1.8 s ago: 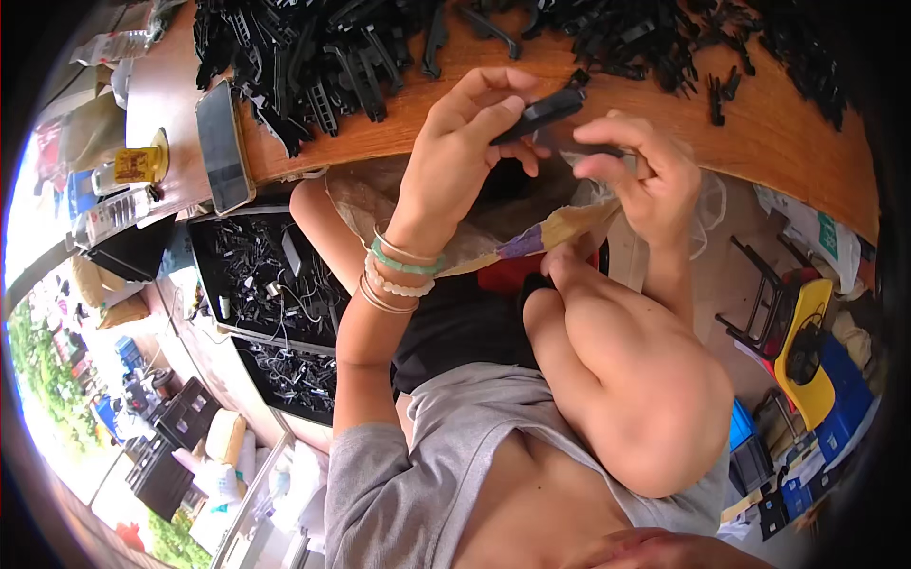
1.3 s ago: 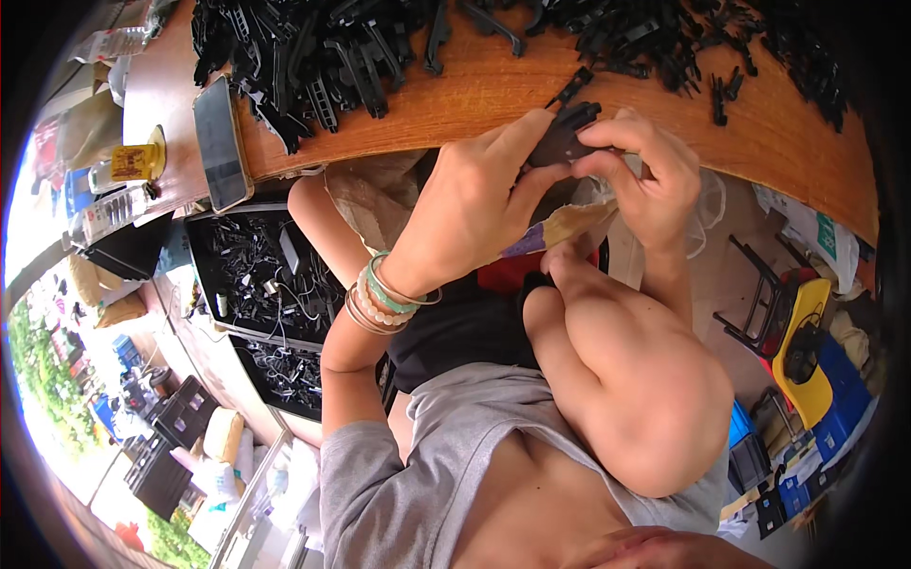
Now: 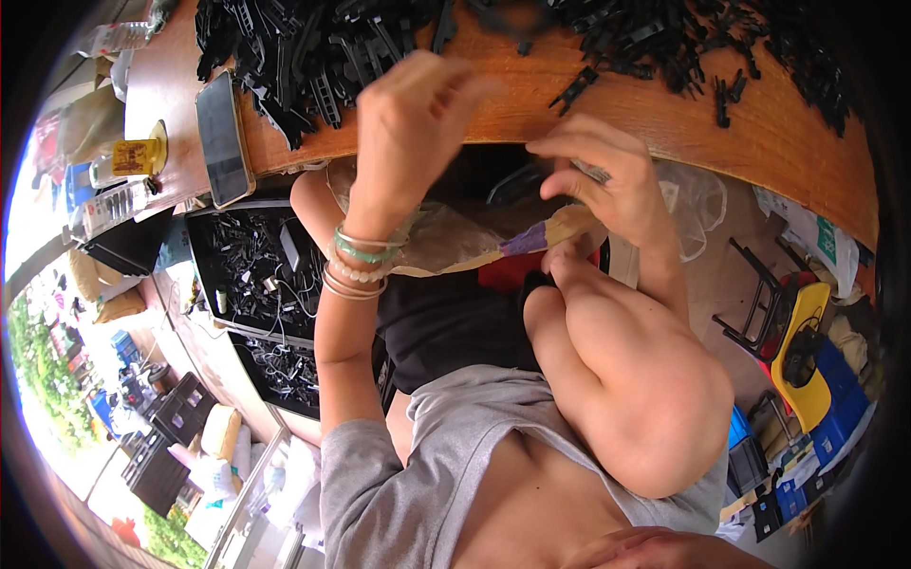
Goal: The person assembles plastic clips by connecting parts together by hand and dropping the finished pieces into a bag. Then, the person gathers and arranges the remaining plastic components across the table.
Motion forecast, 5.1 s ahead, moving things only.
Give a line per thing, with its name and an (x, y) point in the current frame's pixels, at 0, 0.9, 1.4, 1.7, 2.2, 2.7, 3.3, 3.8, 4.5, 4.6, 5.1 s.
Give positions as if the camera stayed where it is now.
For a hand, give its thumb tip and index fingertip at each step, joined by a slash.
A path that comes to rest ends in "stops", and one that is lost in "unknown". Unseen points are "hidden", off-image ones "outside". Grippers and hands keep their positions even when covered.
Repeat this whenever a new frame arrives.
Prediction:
black plastic clip body: hidden (547, 112) (560, 147) (566, 151) hidden hidden hidden hidden hidden hidden hidden
small black clip lever: (574, 90) (575, 131) (591, 160) (599, 152) hidden hidden hidden hidden hidden hidden hidden
black plastic clip body: (504, 27) (504, 27) (504, 27) (504, 27) (511, 28) (559, 102) (569, 142) (543, 179) hidden hidden hidden
small black clip lever: hidden hidden (628, 69) (628, 69) (617, 90) (591, 130) (599, 159) (575, 177) hidden hidden hidden
left hand: (495, 87)/(470, 75) (528, 130)/(533, 115) (559, 181)/(555, 131) (567, 179)/(564, 132) (536, 53)/(506, 32) (549, 107)/(553, 97) (563, 174)/(567, 126) (543, 205)/(538, 171) outside outside (537, 1)/outside
right hand: (548, 182)/(542, 153) (580, 128)/(574, 104) (571, 169)/(577, 118) (577, 156)/(588, 124) (611, 91)/(625, 78) (598, 130)/(589, 105) (586, 156)/(594, 117) (565, 194)/(560, 152) (563, 56)/(573, 18) (560, 80)/(565, 44) (651, 50)/(636, 22)

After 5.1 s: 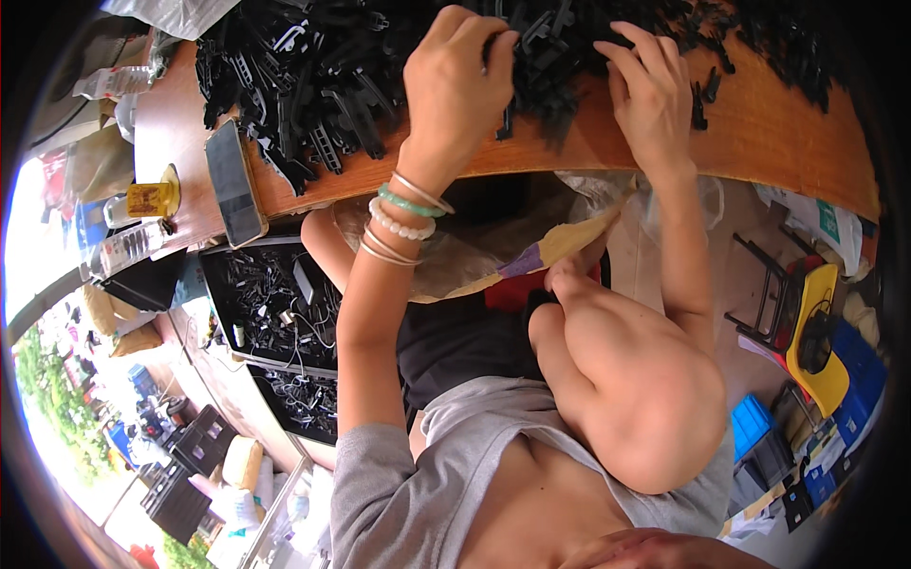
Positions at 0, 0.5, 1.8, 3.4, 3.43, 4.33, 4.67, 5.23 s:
bunch of black plastic parts: (545, 64) (554, 73) (522, 72) stops
small black clip lever: hidden (647, 60) (577, 148) hidden hidden hidden hidden hidden
black plastic clip body: hidden hidden hidden (489, 119) (508, 120) (540, 172) (545, 177) hidden
small black clip lever: hidden hidden hidden (554, 135) (556, 149) (568, 184) (573, 174) hidden
small black clip lever: hidden hidden hidden hidden hidden (560, 125) (560, 125) (588, 130)
left hand: (508, 34)/(507, 26) (533, 28)/(513, 26) (565, 166)/(552, 116) (488, 110)/(486, 98) (491, 113)/(496, 105) (538, 200)/(539, 149) (543, 202)/(544, 154) (519, 129)/(498, 120)
right hand: (624, 63)/(606, 39) (636, 69)/(644, 42) (595, 141)/(594, 128) (589, 124)/(577, 109) (580, 141)/(568, 125) (565, 174)/(561, 138) (562, 184)/(563, 150) (578, 139)/(592, 125)

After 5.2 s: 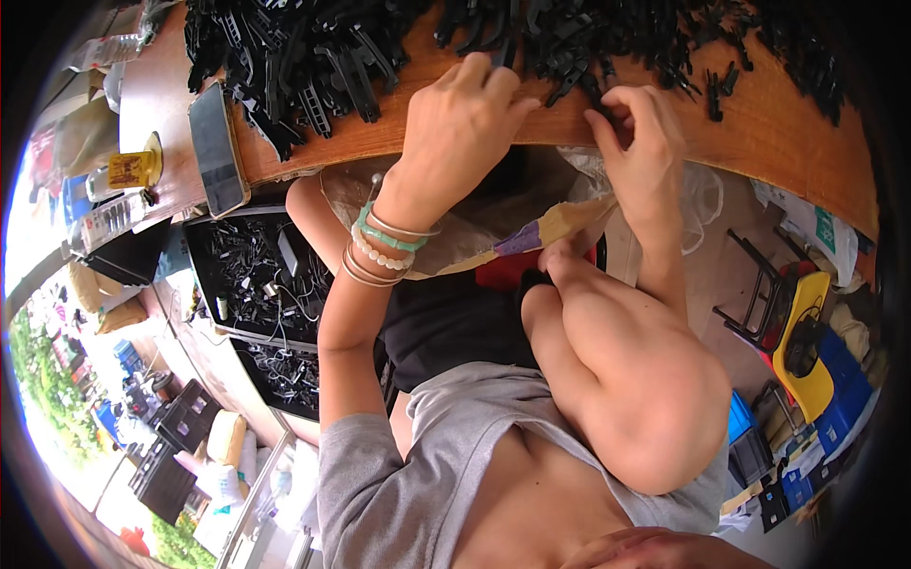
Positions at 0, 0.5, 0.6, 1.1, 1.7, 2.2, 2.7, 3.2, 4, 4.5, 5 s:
black plastic clip body: (507, 58) (561, 130) (566, 125) (558, 160) hidden hidden hidden hidden hidden hidden hidden
small black clip lever: (602, 107) (580, 158) (580, 152) (589, 169) hidden hidden hidden hidden hidden hidden hidden
black plastic clip body: hidden hidden hidden hidden hidden hidden (580, 114) (561, 139) hidden hidden hidden
small black clip lever: hidden (612, 72) (612, 72) (612, 72) (612, 72) (628, 81) (604, 134) (597, 152) hidden hidden hidden
black plastic clip body: hidden hidden hidden hidden hidden hidden hidden hidden hidden (467, 51) (568, 96)
small black clip lever: hidden hidden hidden hidden hidden hidden hidden hidden hidden (630, 49) (606, 119)
left hand: (526, 100)/(505, 89) (538, 141)/(542, 127) (551, 160)/(551, 131) (554, 183)/(560, 138) (503, 145)/(504, 123) outside (571, 148)/(568, 111) (560, 172)/(559, 124) (518, 88)/(500, 63) (475, 44)/(469, 35) (559, 118)/(556, 87)
right hand: (588, 116)/(604, 103) (587, 160)/(589, 141) (585, 157)/(587, 138) (592, 164)/(580, 128) (598, 118)/(605, 99) (631, 94)/(638, 81) (595, 136)/(608, 120) (576, 159)/(585, 105) (567, 87)/(565, 64) (608, 58)/(629, 37) (597, 123)/(591, 103)

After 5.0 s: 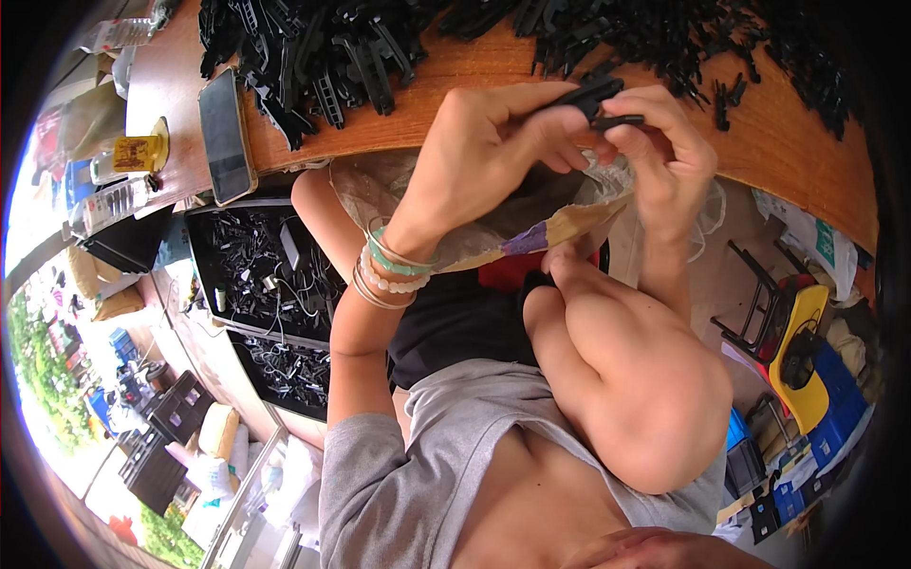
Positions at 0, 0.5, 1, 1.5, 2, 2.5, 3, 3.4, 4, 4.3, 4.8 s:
black plastic clip body: (581, 98) (590, 112) (570, 145) hidden hidden hidden hidden hidden hidden hidden hidden
small black clip lever: (618, 122) (614, 136) (602, 145) hidden hidden hidden hidden hidden hidden hidden hidden
black plastic clip body: hidden hidden hidden hidden (514, 66) (570, 114) (574, 139) (564, 146) hidden hidden hidden
small black clip lever: (598, 95) (598, 95) (598, 95) (593, 105) (580, 117) (596, 137) (604, 143) (600, 146) hidden hidden hidden
small black clip lever: hidden hidden hidden hidden hidden hidden hidden hidden hidden (612, 66) (579, 135)
left hand: (572, 119)/(569, 90) (579, 155)/(578, 97) (563, 167)/(572, 118) (495, 23)/(482, 13) (506, 74)/(503, 54) (568, 151)/(575, 92) (563, 161)/(579, 115) (561, 167)/(569, 125) (532, 31)/(526, 20) (528, 31)/(521, 15) (516, 98)/(547, 89)
right hand: (609, 126)/(604, 106) (610, 130)/(615, 102) (591, 157)/(588, 121) (596, 109)/(602, 96) (589, 127)/(580, 102) (583, 145)/(587, 120) (592, 143)/(596, 112) (583, 152)/(589, 117) (592, 98)/(588, 79) (608, 82)/(607, 72) (605, 130)/(597, 108)

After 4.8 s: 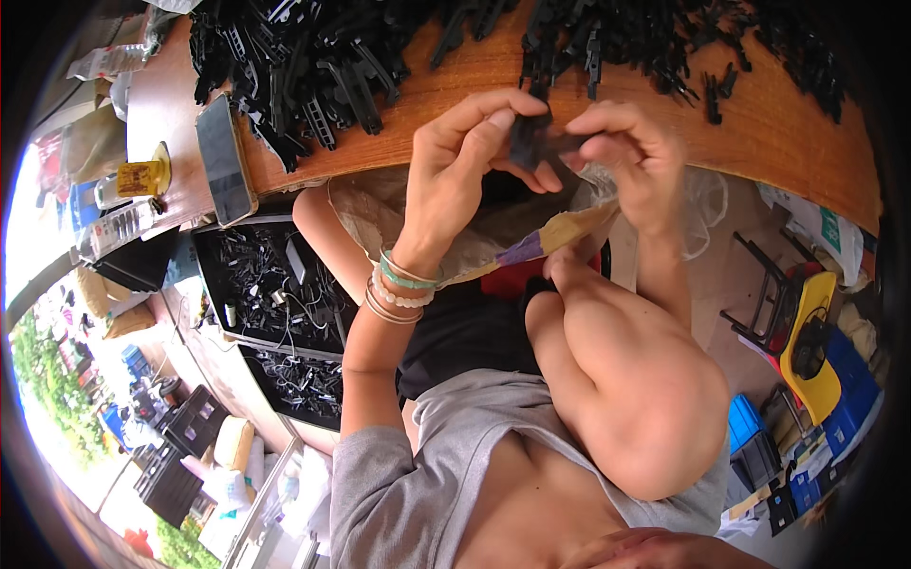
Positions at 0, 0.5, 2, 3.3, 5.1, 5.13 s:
black plastic clip body: (524, 135) (540, 120) (522, 182) hidden hidden hidden
small black clip lever: (567, 142) (542, 147) (561, 181) hidden hidden hidden
small black clip lever: (594, 67) (594, 67) (594, 67) (600, 140) hidden hidden
black plastic clip body: (450, 34) (450, 34) (450, 34) (450, 34) (498, 85) (505, 87)
left hand: (500, 110)/(532, 98) (531, 124)/(540, 122) (526, 191)/(529, 162) (570, 159)/(559, 111) (501, 85)/(485, 69) (503, 85)/(488, 71)
right hand: (593, 135)/(583, 113) (562, 152)/(550, 128) (550, 196)/(547, 160) (595, 135)/(599, 115) (594, 68)/(595, 58) (589, 69)/(591, 58)

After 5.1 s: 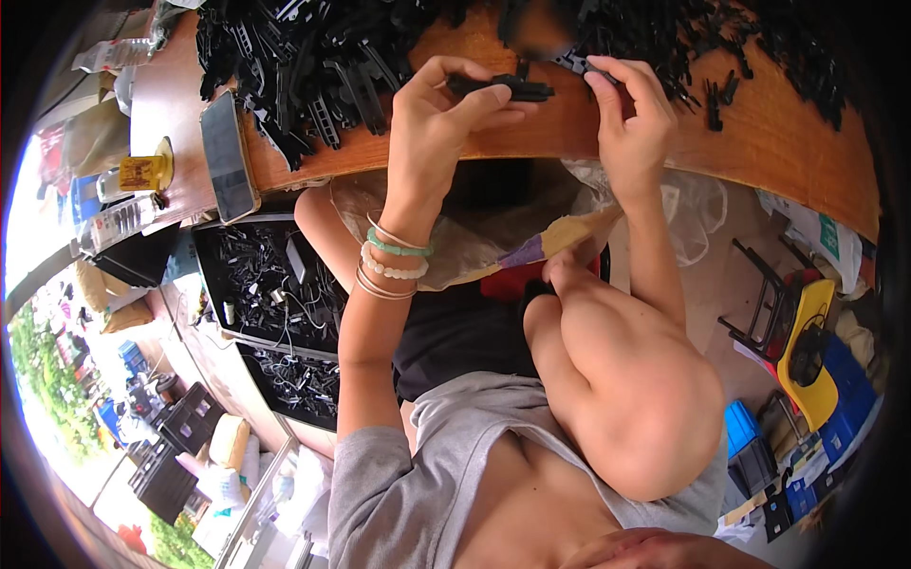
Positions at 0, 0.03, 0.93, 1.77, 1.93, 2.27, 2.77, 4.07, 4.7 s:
black plastic clip body: (501, 88) (508, 90) (561, 76) (558, 133) (563, 142) (554, 139) hidden hidden hidden
small black clip lever: (569, 61) (569, 64) (571, 108) (596, 145) (602, 144) (594, 140) hidden hidden hidden
black plastic clip body: hidden hidden hidden hidden hidden hidden hidden (555, 121) (554, 151)
left hand: (504, 88)/(488, 72) (505, 88)/(491, 74) (509, 58)/(522, 54) (560, 156)/(561, 111) (557, 163)/(564, 120) (550, 161)/(547, 122) (517, 7)/outside (565, 160)/(553, 102) (550, 181)/(550, 140)
right hand: (596, 73)/(597, 63) (591, 74)/(593, 63) (579, 119)/(582, 99) (584, 138)/(594, 103) (587, 146)/(599, 112) (575, 151)/(583, 114) (550, 51)/(545, 9) (587, 140)/(591, 110) (578, 155)/(573, 125)

